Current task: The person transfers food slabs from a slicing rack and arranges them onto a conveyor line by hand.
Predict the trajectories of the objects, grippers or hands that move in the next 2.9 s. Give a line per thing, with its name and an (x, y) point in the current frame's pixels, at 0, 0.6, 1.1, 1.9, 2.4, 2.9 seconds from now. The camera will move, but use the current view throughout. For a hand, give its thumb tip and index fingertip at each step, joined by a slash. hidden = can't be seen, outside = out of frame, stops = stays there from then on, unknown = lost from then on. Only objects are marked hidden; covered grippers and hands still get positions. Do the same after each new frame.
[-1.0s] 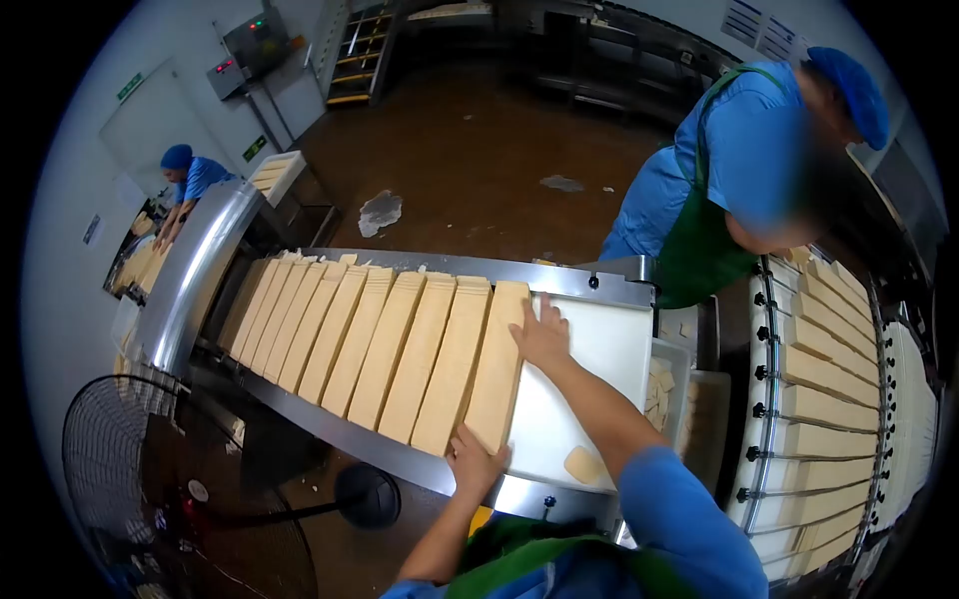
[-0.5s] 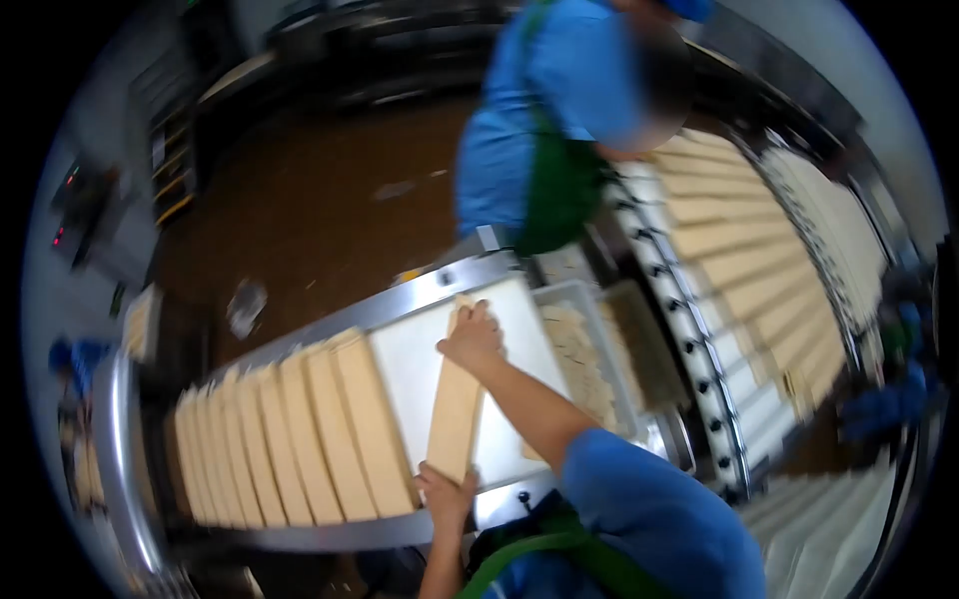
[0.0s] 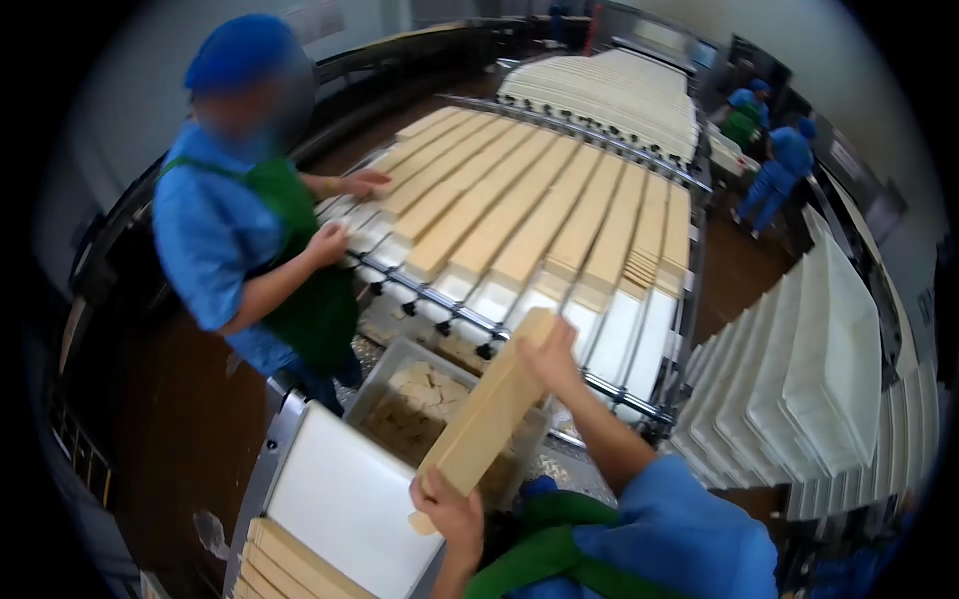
long stack of beige wafer slabs: (489, 407) (662, 347) (667, 319) (673, 249) hidden hidden
left hand: (464, 489)/(428, 471) (637, 438)/(655, 428) (641, 410)/(658, 393) (484, 458)/(474, 438) outside outside
right hand: (521, 343)/(554, 316) (661, 291)/(666, 294) (666, 276)/(673, 267) (588, 272)/(588, 247) (443, 538)/(424, 530) (331, 585)/(318, 568)

